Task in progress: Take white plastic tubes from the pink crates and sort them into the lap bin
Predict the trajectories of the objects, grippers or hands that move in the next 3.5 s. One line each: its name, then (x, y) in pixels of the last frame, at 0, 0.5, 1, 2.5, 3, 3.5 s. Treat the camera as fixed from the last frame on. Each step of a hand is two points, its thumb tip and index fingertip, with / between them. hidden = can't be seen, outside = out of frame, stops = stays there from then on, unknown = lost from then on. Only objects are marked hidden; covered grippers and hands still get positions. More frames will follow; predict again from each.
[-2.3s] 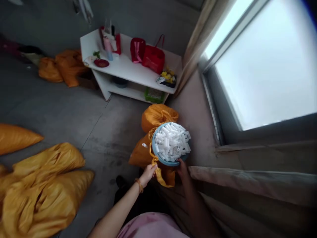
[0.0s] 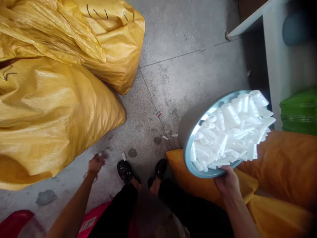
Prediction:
blue basin of white tubes: (227, 134) (243, 140) (247, 148) (282, 198) hidden hidden
handful of white plastic tubes: (101, 155) (149, 149) hidden hidden hidden hidden
white plastic tube: (124, 156) (142, 149) hidden hidden hidden hidden
white plastic tube: (165, 138) (165, 138) (173, 141) hidden hidden hidden
left hand: (104, 156)/(102, 157) (143, 150)/(141, 148) (166, 145)/(165, 142) unknown
right hand: (219, 165)/(220, 154) (231, 172)/(231, 162) (238, 178)/(236, 169) outside unknown

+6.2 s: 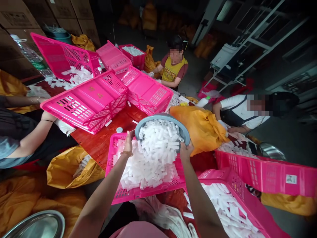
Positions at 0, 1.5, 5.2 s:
blue basin of white tubes: (161, 134) (173, 135) hidden
left hand: (128, 132)/(137, 131) (140, 162)/(139, 151) (159, 130)/(159, 128)
right hand: (182, 141)/(182, 141) (196, 149)/(195, 145) unknown

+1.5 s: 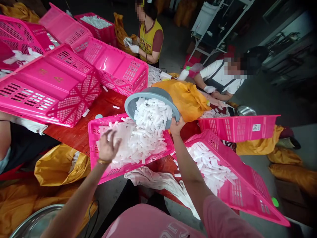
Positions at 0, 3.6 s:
left hand: (121, 141)/(118, 133) (138, 108)/(138, 107)

